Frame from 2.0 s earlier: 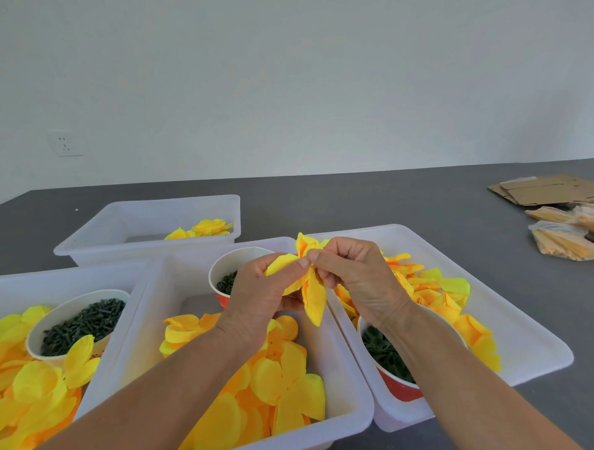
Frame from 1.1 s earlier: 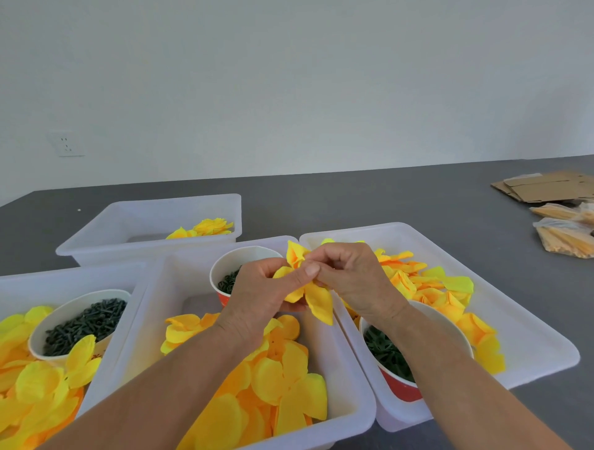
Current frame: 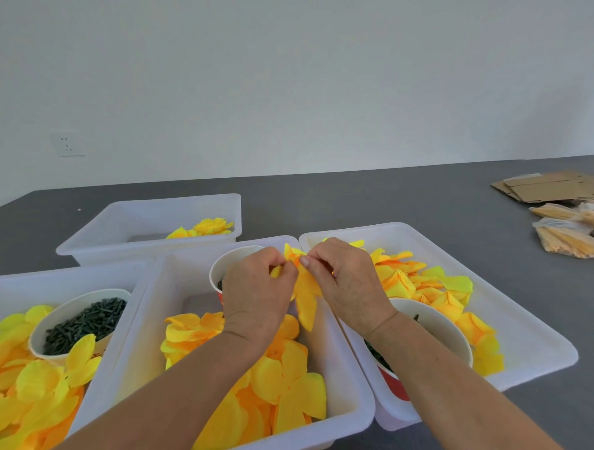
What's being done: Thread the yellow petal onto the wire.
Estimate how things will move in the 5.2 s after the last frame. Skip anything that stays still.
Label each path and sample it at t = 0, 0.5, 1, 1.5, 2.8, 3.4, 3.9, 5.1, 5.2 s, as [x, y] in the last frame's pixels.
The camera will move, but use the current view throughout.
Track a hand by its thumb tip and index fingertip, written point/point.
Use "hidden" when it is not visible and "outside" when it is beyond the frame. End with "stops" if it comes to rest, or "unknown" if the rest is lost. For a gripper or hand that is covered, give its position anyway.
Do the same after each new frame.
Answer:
yellow pointed petal stack: [301, 278] [304, 279] [282, 274] [280, 266] [298, 263] [303, 272] [312, 245] [309, 270] [307, 274]
yellow pointed petal piece: hidden hidden [314, 274] [355, 247] hidden hidden hidden hidden hidden
yellow pointed petal piece: hidden hidden hidden hidden hidden hidden hidden [333, 250] [332, 265]
left hand: [286, 257]/[285, 273] [294, 266]/[293, 273] [265, 256]/[266, 256] [257, 240]/[262, 255] [279, 244]/[284, 260] [307, 263]/[293, 274] [312, 258]/[307, 233] [327, 252]/[313, 269] [316, 259]/[311, 263]
right hand: [303, 254]/[314, 268] [313, 258]/[315, 263] [316, 260]/[315, 252] [371, 219]/[372, 234] [331, 239]/[333, 235] [295, 255]/[306, 278] [319, 242]/[314, 259] [314, 240]/[343, 267] [312, 239]/[348, 266]

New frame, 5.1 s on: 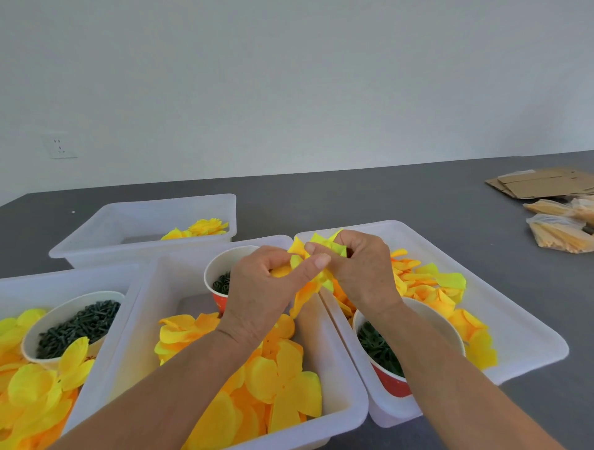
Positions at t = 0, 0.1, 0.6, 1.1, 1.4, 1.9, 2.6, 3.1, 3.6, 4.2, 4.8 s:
yellow pointed petal stack: [303, 269] [301, 273] [274, 262] [287, 267] [293, 274] [293, 269] [292, 262] [301, 267] [301, 257] [307, 271] [269, 265]
yellow pointed petal piece: [327, 249] [325, 264] [350, 247] [369, 248] hidden hidden hidden hidden hidden hidden hidden
yellow pointed petal piece: hidden hidden [270, 235] [285, 239] [295, 246] [346, 239] hidden hidden hidden hidden hidden
left hand: [320, 251]/[306, 268] [309, 258]/[305, 262] [256, 247]/[262, 253] [278, 249]/[277, 258] [289, 251]/[284, 261] [282, 260]/[281, 239] [282, 259]/[283, 256] [316, 269]/[307, 253] [298, 257]/[296, 249] [307, 262]/[305, 248] [258, 254]/[261, 257]
right hand: [308, 239]/[337, 266] [305, 238]/[341, 264] [368, 206]/[375, 243] [367, 246]/[379, 247] [306, 234]/[315, 225] [351, 224]/[358, 247] [302, 237]/[318, 271] [304, 249]/[303, 264] [303, 252]/[293, 259] [301, 246]/[334, 271] [321, 237]/[312, 239]

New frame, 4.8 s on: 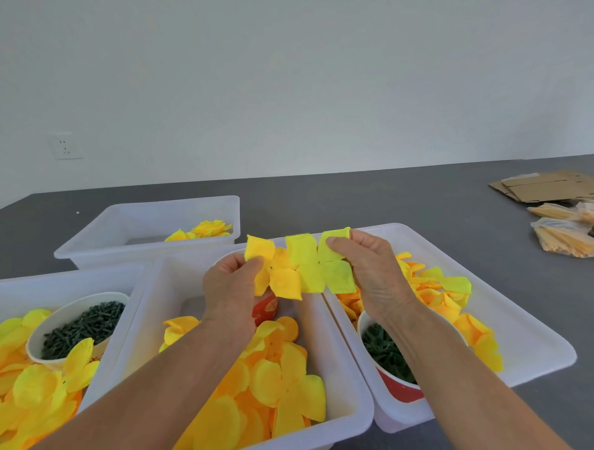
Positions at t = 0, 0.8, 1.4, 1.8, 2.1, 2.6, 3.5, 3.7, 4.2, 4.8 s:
yellow pointed petal stack: [273, 267] [286, 265] [308, 270] [320, 266] [310, 269] [289, 252] [289, 265] [284, 262] [299, 254] [310, 254]
yellow pointed petal piece: [320, 262] [380, 221] hidden hidden hidden hidden hidden hidden hidden hidden
left hand: [262, 257]/[265, 259] [274, 253]/[275, 260] [301, 256]/[303, 261] [310, 268]/[313, 277] [308, 269]/[290, 280] [300, 256]/[288, 272] [291, 257]/[269, 236] [287, 253]/[265, 231] [287, 249]/[282, 236] [305, 263]/[310, 253]
right hand: [326, 240]/[317, 241] [392, 225]/[383, 210] [313, 250]/[311, 238] [316, 252]/[329, 269] [306, 258]/[316, 270] [319, 242]/[335, 252] [306, 270]/[296, 273] [306, 274]/[304, 284] [306, 261]/[316, 271] [308, 245]/[298, 263]

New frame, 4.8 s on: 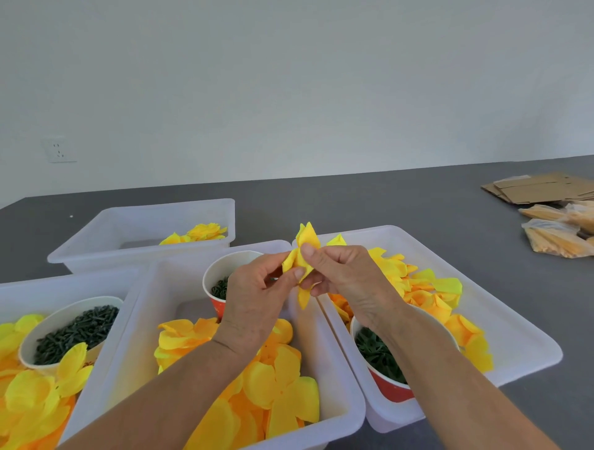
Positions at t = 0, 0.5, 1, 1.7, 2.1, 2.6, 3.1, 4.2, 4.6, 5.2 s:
yellow pointed petal stack: [303, 257] [313, 237] [406, 245] hidden hidden hidden hidden hidden hidden hidden
left hand: [299, 266]/[304, 256] [297, 232]/[307, 228] [252, 231]/[271, 246] [220, 242]/[240, 257] [188, 255]/[208, 269] [55, 312]/[80, 320] [20, 291]/[39, 295] [69, 336]/[83, 325] [80, 323]/[72, 314] [59, 303]/[51, 290]
right hand: [301, 249]/[292, 266] [296, 239]/[318, 211] [410, 245]/[418, 235] [419, 263]/[422, 259] [400, 262]/[395, 271] [224, 329]/[213, 349] [192, 304]/[195, 326] [177, 323]/[177, 335] stops

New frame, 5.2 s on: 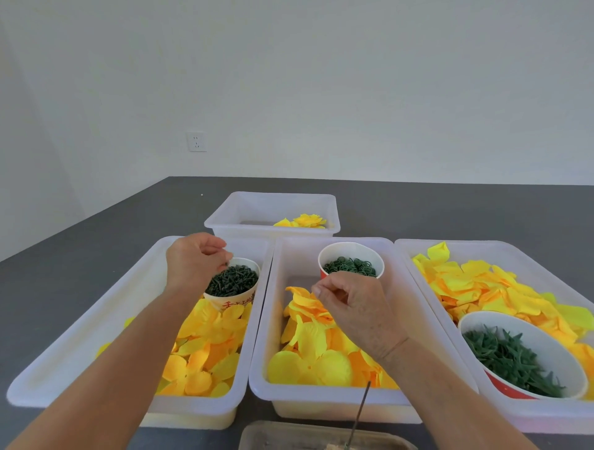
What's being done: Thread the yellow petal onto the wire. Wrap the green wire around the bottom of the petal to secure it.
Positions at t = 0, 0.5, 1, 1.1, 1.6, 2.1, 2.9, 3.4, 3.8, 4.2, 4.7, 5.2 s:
small green plastic tube: hidden [300, 259] [323, 267] [328, 269] [360, 280] [380, 297] [378, 349] [372, 369] [370, 369] [366, 370] [355, 415] [351, 434]
left hand: [228, 255]/[224, 246] [301, 251]/[296, 237] [346, 279]/[349, 259] [361, 289]/[353, 261] [353, 278]/[366, 279] [365, 329]/[371, 320] [389, 429]/[385, 423] [386, 426]/[384, 418] [383, 410]/[382, 414] [380, 405]/[382, 431] [359, 448]/[361, 419] [329, 420]/[353, 426]
right hand: [315, 287]/[315, 294] [315, 271]/[311, 259] [342, 287]/[331, 288] [349, 292]/[333, 290] [363, 286]/[360, 293] [391, 297]/[391, 316] [396, 365]/[380, 363] [384, 378]/[368, 371] [379, 377]/[362, 372] [369, 397]/[359, 389] [353, 447]/[355, 445] outside

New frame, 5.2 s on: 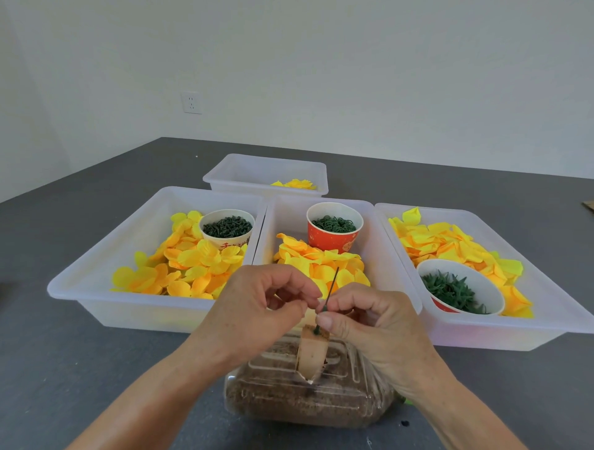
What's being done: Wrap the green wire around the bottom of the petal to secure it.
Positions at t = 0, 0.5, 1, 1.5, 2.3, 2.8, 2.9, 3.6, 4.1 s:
yellow rounded four-lobed petal: hidden hidden hidden hidden hidden [220, 207] [231, 201] [315, 221] [321, 219]
left hand: [308, 304]/[325, 301] [335, 312]/[333, 303] [329, 309]/[329, 304] [257, 243]/[259, 248] [215, 253]/[211, 251] [209, 208]/[213, 208] [220, 204]/[225, 201] [301, 226]/[302, 222] [307, 227]/[311, 217]
right hand: [316, 324]/[320, 322] [317, 328]/[315, 319] [317, 329]/[316, 316] [334, 298]/[327, 293] [302, 255]/[301, 254] [300, 252]/[299, 251] [301, 244]/[298, 240] [322, 213]/[311, 214] [338, 233]/[326, 216]

